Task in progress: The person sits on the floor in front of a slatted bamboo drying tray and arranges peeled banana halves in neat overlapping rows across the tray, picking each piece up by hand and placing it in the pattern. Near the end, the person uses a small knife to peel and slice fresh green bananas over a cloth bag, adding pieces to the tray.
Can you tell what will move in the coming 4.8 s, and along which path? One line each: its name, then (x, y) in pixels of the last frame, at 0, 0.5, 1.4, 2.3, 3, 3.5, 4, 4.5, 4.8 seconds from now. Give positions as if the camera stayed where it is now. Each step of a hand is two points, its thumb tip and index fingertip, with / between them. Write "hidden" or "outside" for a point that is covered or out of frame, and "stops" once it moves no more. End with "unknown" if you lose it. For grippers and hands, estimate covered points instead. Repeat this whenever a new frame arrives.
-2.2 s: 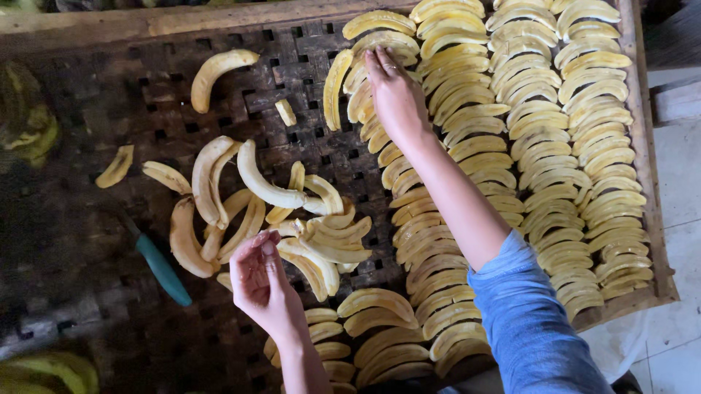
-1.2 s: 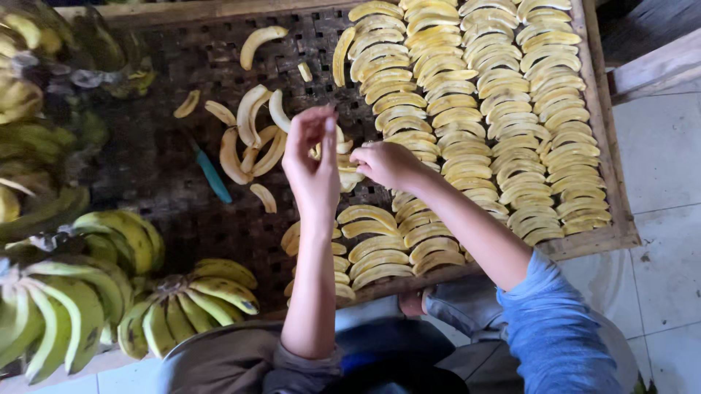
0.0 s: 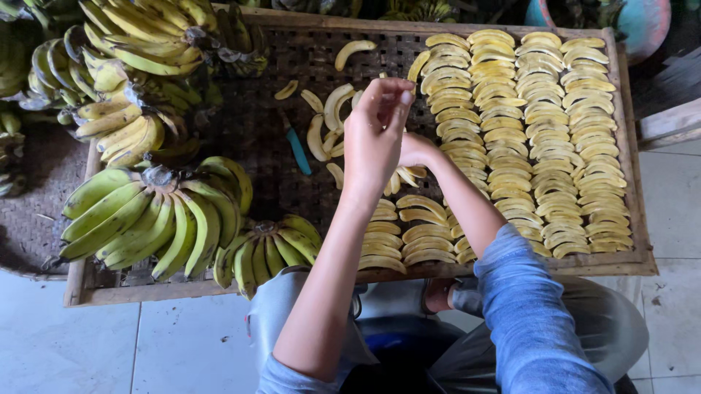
brownish banana slice: (315, 138) (315, 149) (276, 135) stops
left hand: (407, 94)/(408, 88) (403, 76)/(404, 69) (403, 75)/(406, 67) (390, 67)/(395, 65) (396, 72)/(400, 70) stops
right hand: (370, 164)/(365, 139) (292, 147)/(285, 125) (382, 123)/(396, 124) (415, 211)/(413, 201) (429, 216)/(422, 201) (424, 220)/(413, 206) (427, 216)/(417, 204) (371, 164)/(377, 148) (363, 142)/(375, 117)

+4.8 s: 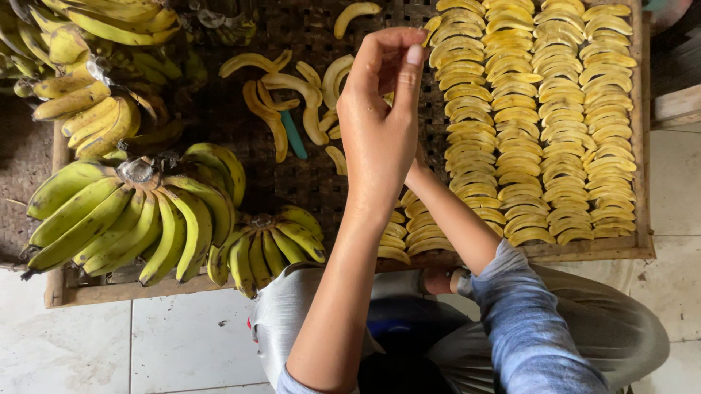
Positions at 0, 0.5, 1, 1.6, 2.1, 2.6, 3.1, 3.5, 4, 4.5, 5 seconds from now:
left hand: (415, 50)/(419, 48) (419, 49)/(424, 41) (419, 49)/(423, 46) (418, 51)/(423, 41) (433, 55)/(434, 45) (433, 52)/(432, 44) (429, 57)/(431, 45) (435, 50)/(437, 38) (429, 52)/(430, 44) (404, 48)/(404, 36) (420, 47)/(422, 33)
right hand: (365, 122)/(378, 93) (429, 169)/(426, 164) (428, 176)/(425, 169) (371, 119)/(357, 105) (420, 162)/(417, 155) (397, 121)/(398, 111) (380, 112)/(373, 109) (431, 134)/(425, 134) (425, 146)/(424, 139) (372, 76)/(356, 82) (420, 129)/(415, 130)

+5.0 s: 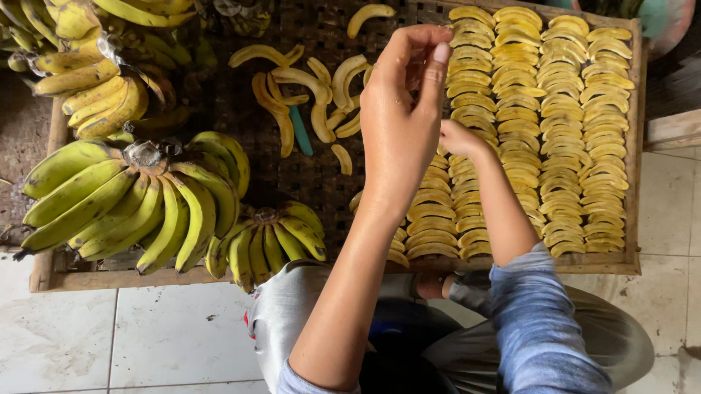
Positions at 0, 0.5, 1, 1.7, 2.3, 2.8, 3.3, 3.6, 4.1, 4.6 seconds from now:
left hand: (442, 51)/(444, 37) (444, 48)/(447, 42) (434, 51)/(436, 39) (444, 48)/(445, 36) (446, 49)/(446, 40) (440, 47)/(441, 42) (347, 19)/(354, 15) (340, 18)/(341, 11) (352, 24)/(355, 14) (364, 24)/(369, 19)
right hand: (423, 134)/(418, 135) (425, 132)/(426, 120) (382, 71)/(362, 78) (431, 128)/(429, 117) (431, 103)/(433, 106) (406, 65)/(387, 70) (365, 144)/(360, 135) (342, 67)/(341, 64) (317, 66)/(304, 61) (357, 74)/(355, 66)

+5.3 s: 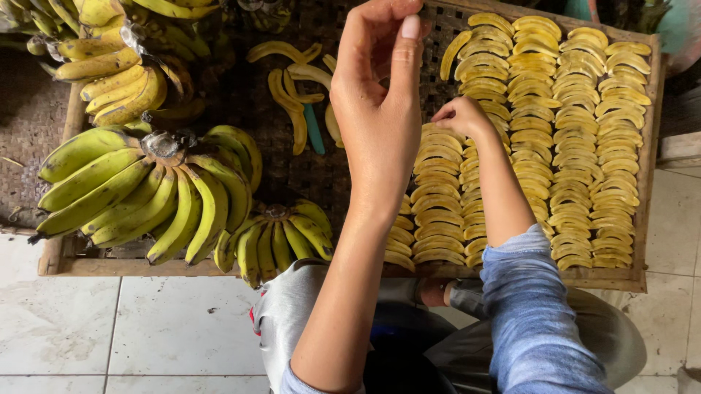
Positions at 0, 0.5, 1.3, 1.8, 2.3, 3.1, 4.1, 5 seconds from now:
yellow banana slice: hidden hidden hidden hidden hidden (408, 97) (435, 102) (435, 102)
pale banana slice: hidden hidden hidden hidden hidden (382, 77) (382, 77) (396, 69)
left hand: (411, 25)/(416, 26) (408, 24)/(413, 20) (413, 29)/(415, 29) (330, 15)/(326, 4) (275, 7)/outside (343, 16)/(340, 7) (363, 20)/(361, 13) (366, 28)/(367, 20)
right hand: (431, 122)/(426, 113) (347, 68)/(345, 64) (457, 105)/(449, 98) (363, 113)/(372, 106) (291, 52)/(280, 34) (416, 89)/(419, 79) (388, 85)/(398, 74) (394, 68)/(391, 62)

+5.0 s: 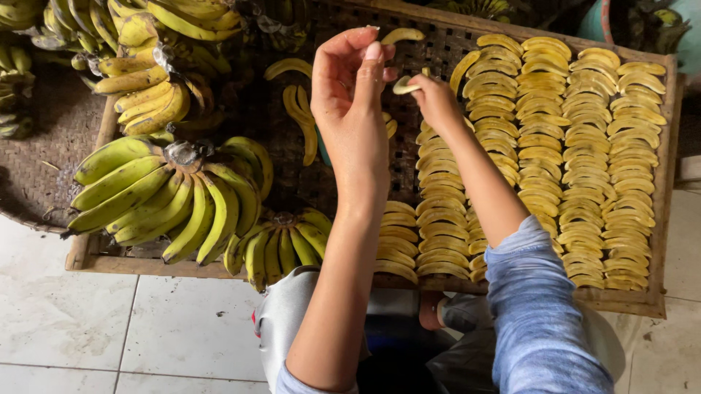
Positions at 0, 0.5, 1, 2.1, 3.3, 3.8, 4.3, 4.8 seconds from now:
small banana chunk: (425, 72) (425, 72) (425, 72) (433, 49) hidden hidden hidden hidden
pale banana slice: (404, 86) (438, 75) (425, 99) (432, 110) stops
short banana slice: hidden (354, 81) hidden (319, 79) (419, 64) (418, 96) (422, 100) (440, 94)
left hand: (372, 50)/(374, 43) (390, 110)/(388, 100) (344, 156)/(335, 138) (322, 87)/(310, 74) (411, 76)/(415, 49) (361, 168)/(368, 147) (344, 181)/(356, 167) (366, 164)/(368, 151)
right hand: (405, 85)/(401, 79) (421, 60)/(423, 52) (422, 98)/(429, 90) (402, 49)/(434, 19) (411, 79)/(402, 74) (416, 88)/(412, 91) (421, 95)/(420, 92) (399, 131)/(387, 135)

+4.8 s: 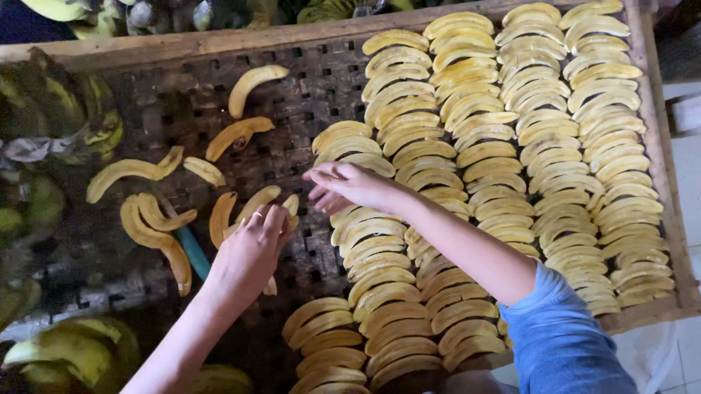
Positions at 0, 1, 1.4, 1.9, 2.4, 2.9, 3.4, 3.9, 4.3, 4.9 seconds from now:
whole peeled banana: (252, 80) (249, 78) (248, 76) (223, 88) (256, 89) (274, 87) (247, 108) (302, 97) (323, 84) (329, 84)
yellow banana slice: (290, 207) (324, 113) (319, 123) (323, 121) (329, 119) (329, 119) (329, 119) (329, 119) (329, 119) hidden
left hand: (287, 236)/(282, 221) (264, 98)/(236, 70) (255, 85)/(232, 70) (206, 84)/(220, 76) (255, 97)/(260, 83) (287, 97)/(278, 92) (241, 106)/(242, 96) (303, 96)/(298, 91) (292, 207)/(277, 169) (307, 213)/(296, 188)
right hand: (317, 177)/(308, 182) (333, 106)/(335, 94) (323, 112)/(325, 74) (308, 104)/(296, 109) (318, 89)/(310, 78) (309, 108)/(287, 72) (322, 95)/(319, 94) (312, 89)/(305, 81) (345, 76)/(342, 69) (324, 123)/(315, 120)

